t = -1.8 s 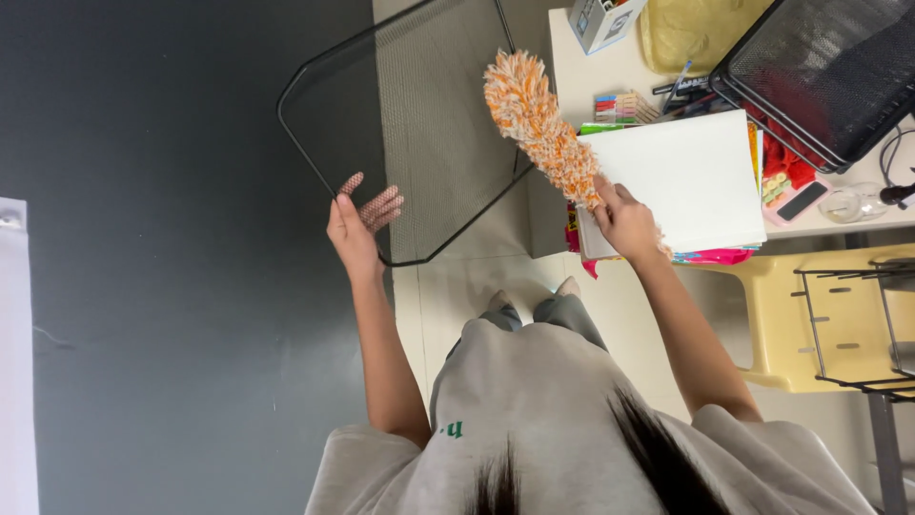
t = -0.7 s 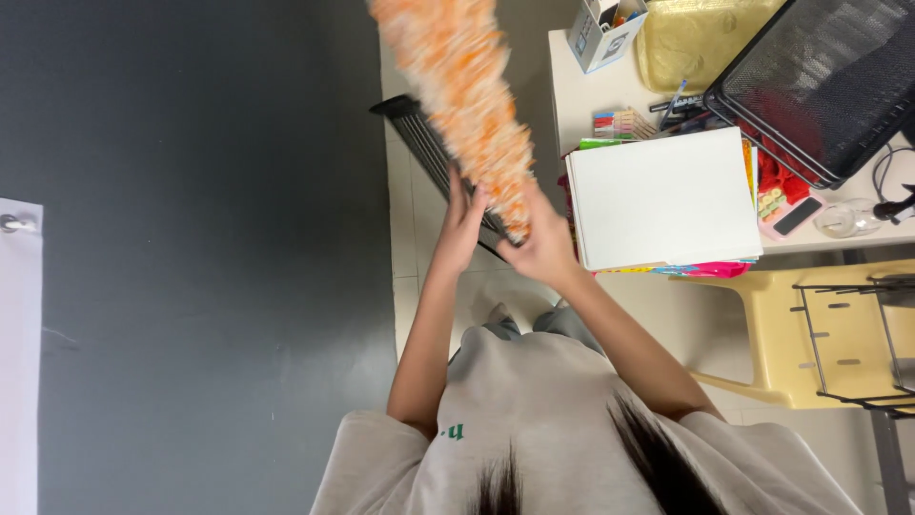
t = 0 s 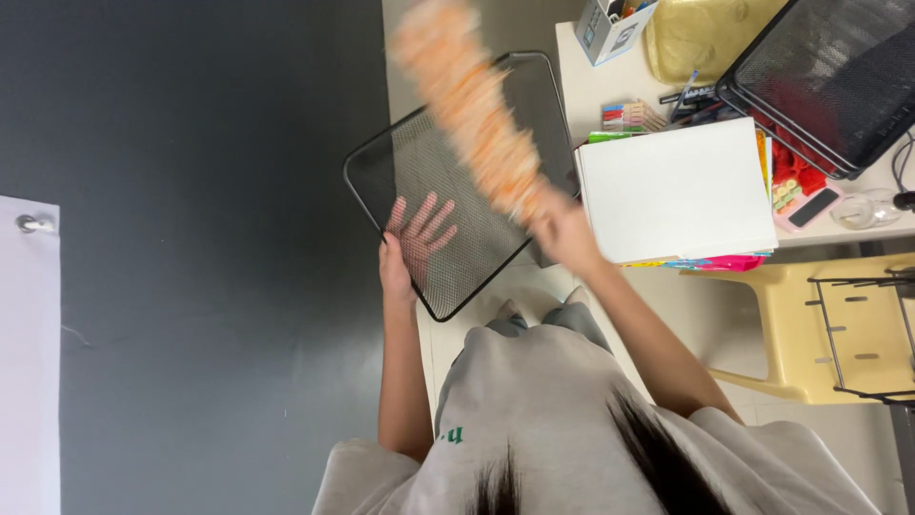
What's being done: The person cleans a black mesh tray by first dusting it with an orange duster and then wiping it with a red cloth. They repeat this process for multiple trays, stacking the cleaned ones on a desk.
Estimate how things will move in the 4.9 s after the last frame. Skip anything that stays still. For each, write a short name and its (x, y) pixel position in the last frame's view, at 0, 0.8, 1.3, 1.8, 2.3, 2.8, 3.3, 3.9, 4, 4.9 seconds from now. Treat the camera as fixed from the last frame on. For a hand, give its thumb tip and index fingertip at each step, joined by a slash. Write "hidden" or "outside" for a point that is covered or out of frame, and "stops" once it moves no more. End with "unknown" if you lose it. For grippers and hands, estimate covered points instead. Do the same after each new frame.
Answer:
black mesh tray: (457, 183) (486, 130) (561, 82) (643, 65) (669, 43) (638, 59) (629, 65) (627, 71) (609, 74) (607, 91)
orange and white fluffy duster: (479, 126) (563, 168) (632, 168) stops
red cloth: (795, 164) (795, 164) (795, 164) (723, 145) (741, 133) (800, 104) (901, 64) outside outside (700, 108)
left hand: (389, 237)/(408, 202) (364, 196)/(364, 159) (404, 174)/(405, 131) (462, 171)/(463, 132) (489, 164)/(488, 126) (491, 167)/(498, 138) (496, 164)/(504, 141) (493, 162)/(508, 140) (485, 163)/(499, 146) (497, 142)/(512, 116)
right hand: (538, 217)/(536, 190) (590, 251)/(590, 228) (631, 207)/(636, 184) (687, 158)/(693, 160) (702, 151)/(694, 152) (733, 127)/(720, 122) (810, 93)/(793, 82) outside/(906, 85) outside (619, 138)/(623, 128)

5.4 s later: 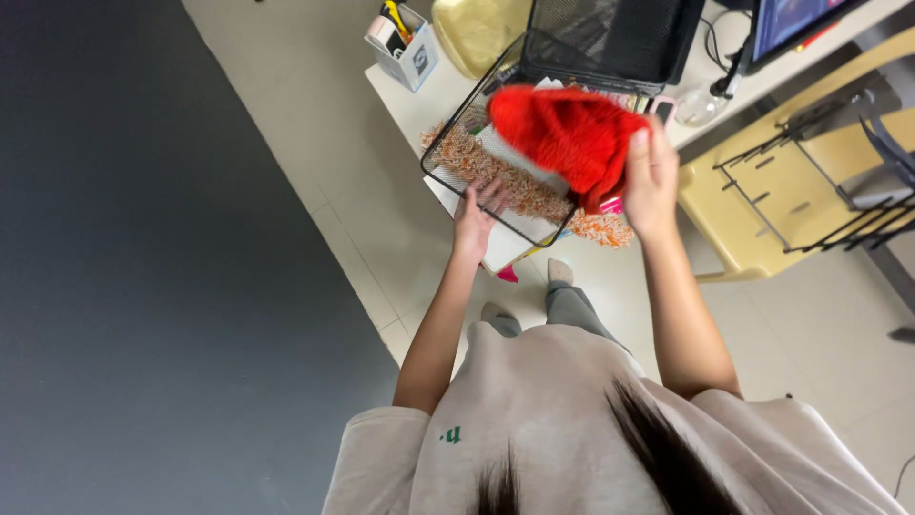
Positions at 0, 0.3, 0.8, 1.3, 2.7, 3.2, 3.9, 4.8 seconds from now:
black mesh tray: (508, 146) (464, 136) stops
red cloth: (572, 136) (661, 90) (618, 142) (611, 162) (334, 365) (348, 371) (340, 390) (343, 351)
clear spray bottle with black nozzle: (705, 103) (700, 104) (694, 106) (691, 107) (432, 401) (435, 382) (451, 371) (459, 333)
left hand: (467, 188)/(480, 177) (464, 196)/(436, 181) (602, 127)/(601, 109) (601, 161)/(601, 140) (348, 363)/(328, 366) (311, 379)/(327, 362) (332, 388)/(333, 385) (312, 363)/(332, 332)
right hand: (641, 132)/(622, 123) (733, 104)/(710, 78) (723, 112)/(709, 107) (668, 111)/(713, 77) (399, 414)/(382, 410) (395, 388)/(391, 383) (419, 372)/(413, 376) (426, 339)/(420, 338)

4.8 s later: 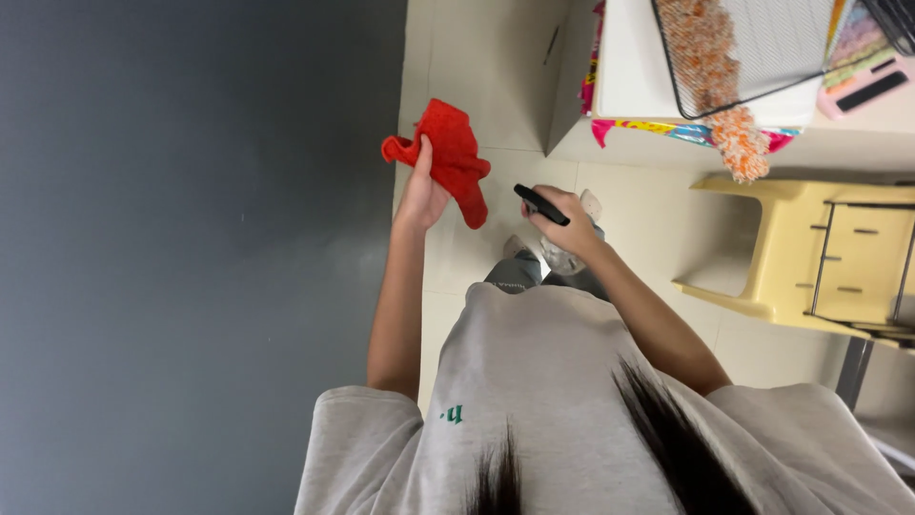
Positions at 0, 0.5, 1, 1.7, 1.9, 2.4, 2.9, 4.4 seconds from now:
red cloth: (446, 154) (619, 230) (733, 252) (754, 219) (761, 220) (763, 223) (769, 222) (783, 199)
clear spray bottle with black nozzle: (558, 239) (830, 290) outside outside outside outside outside outside
left hand: (419, 136)/(449, 129) (630, 211)/(636, 228) (746, 229)/(743, 242) (787, 185)/(782, 196) (795, 187)/(791, 199) (801, 192)/(791, 201) (806, 195)/(793, 205) (696, 59)/(694, 66)
right hand: (533, 215)/(528, 210) (633, 280)/(637, 260) (812, 228)/(885, 230) (836, 193)/outside (842, 199)/outside (885, 224)/(894, 231) (861, 222)/(892, 224) (864, 187)/(830, 166)

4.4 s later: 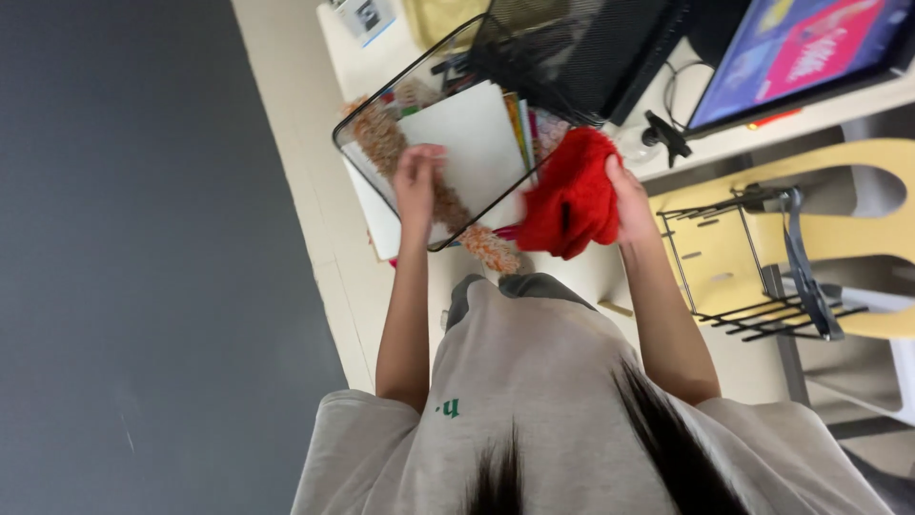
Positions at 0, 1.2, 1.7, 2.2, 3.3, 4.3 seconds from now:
black mesh tray: (450, 132) (521, 93) (504, 267) (586, 385) (462, 312) (474, 325)
red cloth: (572, 197) (706, 270) (628, 276) (476, 342) (566, 353) (570, 369)
left hand: (430, 152)/(437, 151) (382, 112)/(413, 94) (432, 270)/(450, 256) (416, 335)/(429, 308) (367, 274)/(388, 252) (414, 302)/(418, 283)
right hand: (613, 159)/(587, 151) (720, 294)/(744, 237) (616, 278)/(657, 265) (454, 333)/(500, 318) (595, 355)/(590, 366) (638, 381)/(619, 377)

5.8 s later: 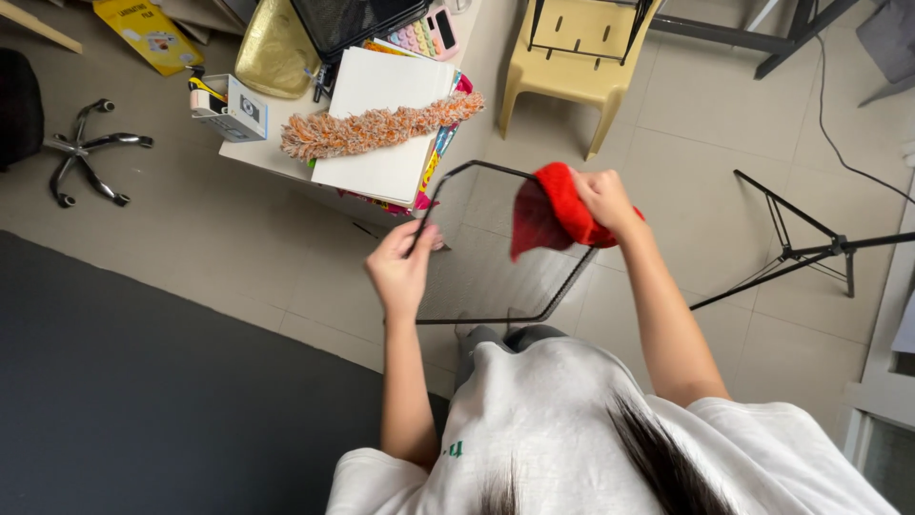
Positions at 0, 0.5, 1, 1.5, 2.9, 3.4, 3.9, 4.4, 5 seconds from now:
black mesh tray: (493, 246) (481, 220) (479, 151) (540, 154) (531, 201) (550, 194) (505, 131) (543, 156) (495, 160)
red cloth: (560, 210) (582, 197) (572, 207) (514, 211) (559, 126) (604, 127) (516, 225) (523, 198) (613, 125)
left hand: (433, 229)/(429, 220) (377, 232)/(378, 228) (392, 227)/(398, 220) (441, 219)/(452, 200) (480, 230)/(489, 212) (481, 217)/(491, 197) (409, 185)/(423, 165) (440, 200)/(450, 187) (389, 227)/(404, 206)
right hand: (572, 171)/(585, 190) (604, 172)/(590, 173) (579, 186)/(566, 197) (526, 235)/(507, 217) (566, 149)/(570, 124) (583, 138)/(601, 99) (541, 256)/(515, 223) (483, 215)/(460, 178) (636, 115)/(637, 80)

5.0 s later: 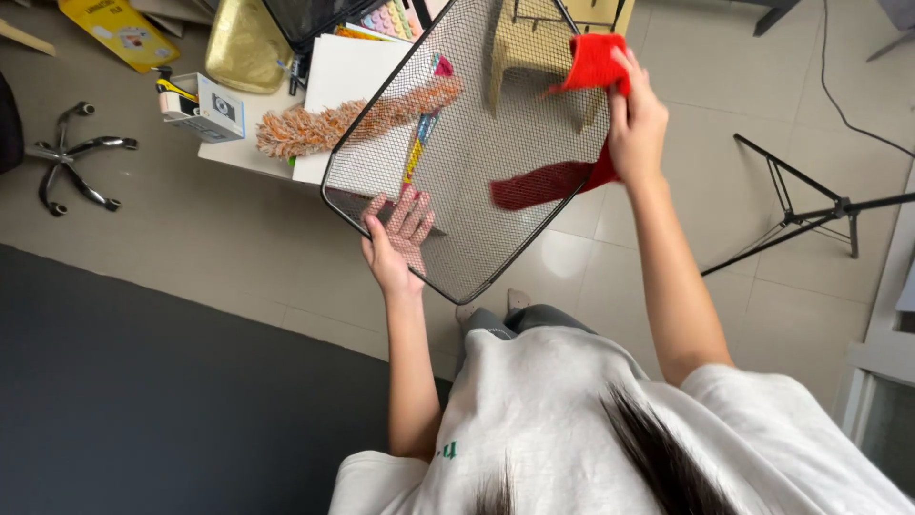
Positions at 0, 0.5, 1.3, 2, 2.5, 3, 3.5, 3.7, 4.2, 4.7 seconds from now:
black mesh tray: (472, 143) (508, 181) (485, 121) (524, 128) (486, 117) (504, 153) (483, 135) (468, 130) (497, 105) (488, 114)
red cloth: (593, 100) (627, 100) (520, 258) (514, 192) (563, 220) (540, 129) (538, 105) (540, 112) (539, 177) (517, 190)
left hand: (367, 218)/(381, 195) (386, 226)/(408, 211) (410, 155)/(427, 124) (438, 181)/(443, 155) (409, 159)/(404, 131) (457, 197)/(436, 146) (451, 195)/(422, 143) (433, 181)/(396, 126) (438, 161)/(421, 125) (410, 160)/(403, 131)
right hand: (617, 88)/(617, 51) (581, 29)/(592, 39) (541, 269)/(528, 247) (457, 200)/(434, 150) (530, 244)/(508, 230) (511, 78)/(485, 28) (539, 51)/(536, 1) (554, 85)/(536, 30) (543, 190)/(504, 156) (461, 227)/(446, 195)

